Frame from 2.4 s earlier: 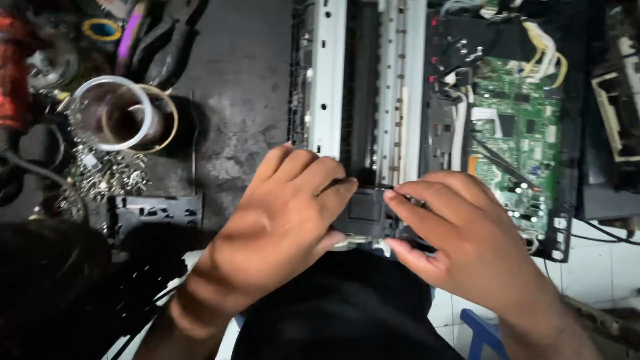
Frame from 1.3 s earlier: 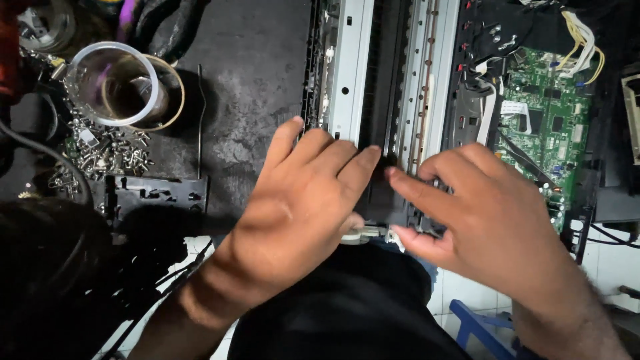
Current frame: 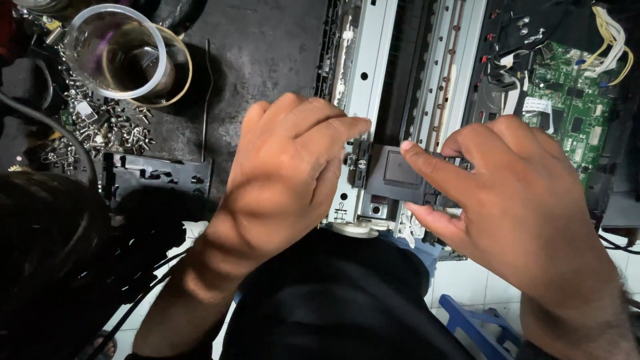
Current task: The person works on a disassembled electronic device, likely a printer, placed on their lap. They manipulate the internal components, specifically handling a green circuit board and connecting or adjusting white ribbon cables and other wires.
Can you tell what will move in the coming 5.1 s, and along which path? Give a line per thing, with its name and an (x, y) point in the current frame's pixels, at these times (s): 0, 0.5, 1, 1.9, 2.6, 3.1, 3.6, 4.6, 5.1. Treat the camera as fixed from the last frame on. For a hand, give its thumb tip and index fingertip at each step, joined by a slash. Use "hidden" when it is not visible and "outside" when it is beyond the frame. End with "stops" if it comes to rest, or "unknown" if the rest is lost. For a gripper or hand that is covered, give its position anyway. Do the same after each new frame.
black print head carriage: (398, 172) (393, 171) (407, 177) (428, 168) (429, 178) (439, 175) (446, 183) outside outside
left hand: (339, 139)/(366, 126) (313, 149)/(335, 126) (385, 202)/(409, 132) (359, 160)/(403, 137) (389, 199)/(410, 119) (386, 201)/(413, 134) (389, 165)/(395, 163) unknown
right hand: (417, 211)/(413, 157) (417, 212)/(414, 157) (412, 207)/(425, 165) (421, 232)/(437, 164) (474, 262)/(546, 171) (428, 275)/(472, 172) (417, 275)/(453, 171) (556, 324)/(620, 252) (541, 311)/(598, 254)

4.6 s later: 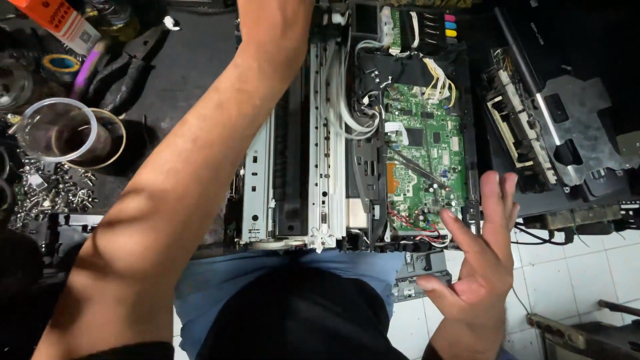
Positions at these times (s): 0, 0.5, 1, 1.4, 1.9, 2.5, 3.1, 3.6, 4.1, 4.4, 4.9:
disassembled printer with green circuit board: (358, 125) (358, 125) (358, 125) (358, 125) (358, 125) (358, 130) (335, 149) (327, 159) (321, 168) (317, 167) (307, 164)
black print head carriage: (316, 64) (316, 13) (309, 82) (314, 216) (215, 49) stops
right hand: (415, 278)/(442, 211) (410, 274)/(433, 217) (414, 282)/(439, 213) (424, 275)/(448, 203) (479, 232)/(477, 234) (531, 176)/(465, 155) (469, 212)/(446, 192) (462, 216)/(440, 202) (483, 261)/(433, 243) (461, 283)/(399, 237) (456, 244)/(416, 234)

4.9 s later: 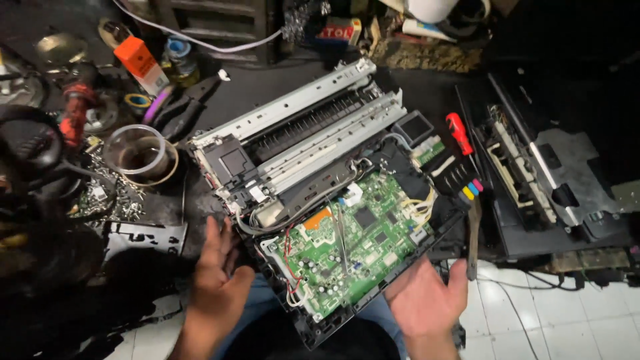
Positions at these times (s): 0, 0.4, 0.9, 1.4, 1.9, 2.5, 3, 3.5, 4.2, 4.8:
disassembled printer with green circuit board: (328, 188) (340, 185) (344, 162) (339, 160) (328, 156) stops
flat black plastic panel: (145, 243) (145, 243) (145, 243) (145, 243) (145, 243) (162, 248) (266, 284) (267, 279) (273, 269) (277, 261)
left hand: (245, 268)/(211, 223) (242, 209)/(228, 191) (210, 187)/(218, 153) (241, 231)/(204, 194) (223, 243)/(212, 198) (184, 288)/(178, 267) (252, 310)/(268, 303) (257, 299)/(260, 293) (251, 273)/(248, 278) (239, 265)/(241, 269)
right hand: (461, 262)/(425, 252) (453, 278)/(402, 254) (412, 275)/(384, 258) (487, 239)/(492, 196) (481, 246)/(502, 202) (483, 273)/(497, 239) (371, 302)/(388, 305) (295, 302)/(298, 294) (303, 275)/(315, 264) (341, 238)/(331, 241)

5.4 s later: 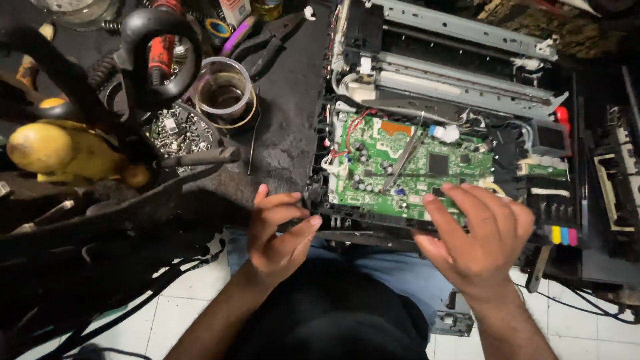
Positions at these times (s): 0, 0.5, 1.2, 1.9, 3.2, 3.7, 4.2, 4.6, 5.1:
disassembled printer with green circuit board: (442, 125) (442, 125) (442, 125) (442, 125) (436, 138) stops
left hand: (311, 215)/(316, 222) (317, 211)/(317, 214) (317, 234)/(319, 243) (330, 224)/(323, 212) (309, 225)/(313, 204) (309, 228)/(303, 196) (310, 238)/(289, 171) (275, 278)/(276, 276) (279, 272)/(276, 276)
right hand: (417, 222)/(428, 200) (426, 215)/(431, 197) (414, 239)/(427, 205) (422, 224)/(431, 208) (607, 295)/(609, 243) (598, 283)/(571, 233) (637, 297)/(623, 243) (627, 237)/(631, 239) (505, 158)/(505, 158)

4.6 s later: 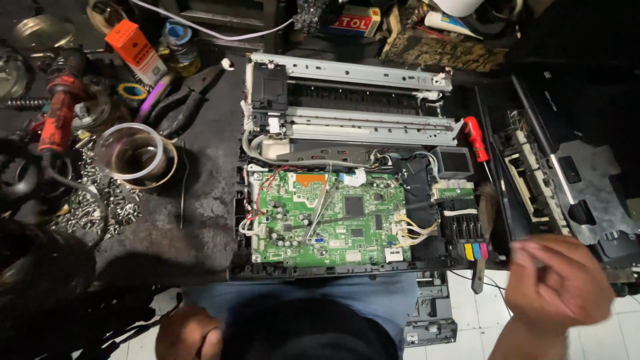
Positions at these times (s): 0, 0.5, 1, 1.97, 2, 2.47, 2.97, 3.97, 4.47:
metal tweezers: (320, 209) (320, 209) (312, 220) (402, 219) (405, 219) (383, 213) hidden hidden hidden
left hand: (217, 329)/(220, 326) (232, 316)/(229, 321) (228, 313)/(225, 317) (231, 298)/(231, 299) (230, 301)/(230, 306) (251, 258)/(238, 235) (263, 209)/(252, 206) (268, 189)/(258, 189) (278, 184)/(269, 196)
right hand: (520, 243)/(521, 245) (390, 197)/(386, 198) (339, 203)/(321, 208) (402, 218)/(400, 213) (404, 220)/(403, 215) (389, 222)/(386, 207) (420, 263)/(421, 255) (392, 245)/(388, 250) (391, 242)/(387, 247)

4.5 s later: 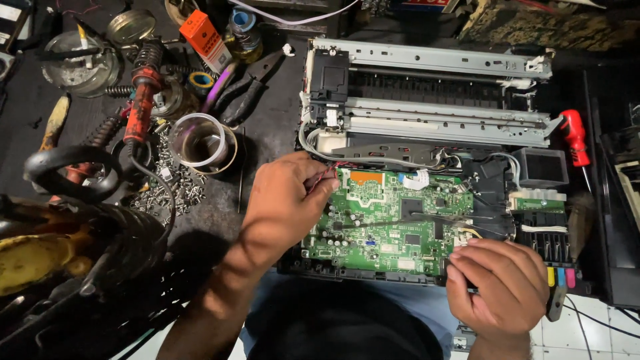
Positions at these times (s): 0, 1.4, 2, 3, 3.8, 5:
red and black wires with connector: (322, 176) (323, 177) (321, 177) (321, 189) stops
left hand: (335, 180)/(324, 191) (337, 185)/(334, 181) (339, 189)/(330, 187) (319, 220)/(314, 208) (322, 221)/(317, 217) (320, 219)/(316, 215)

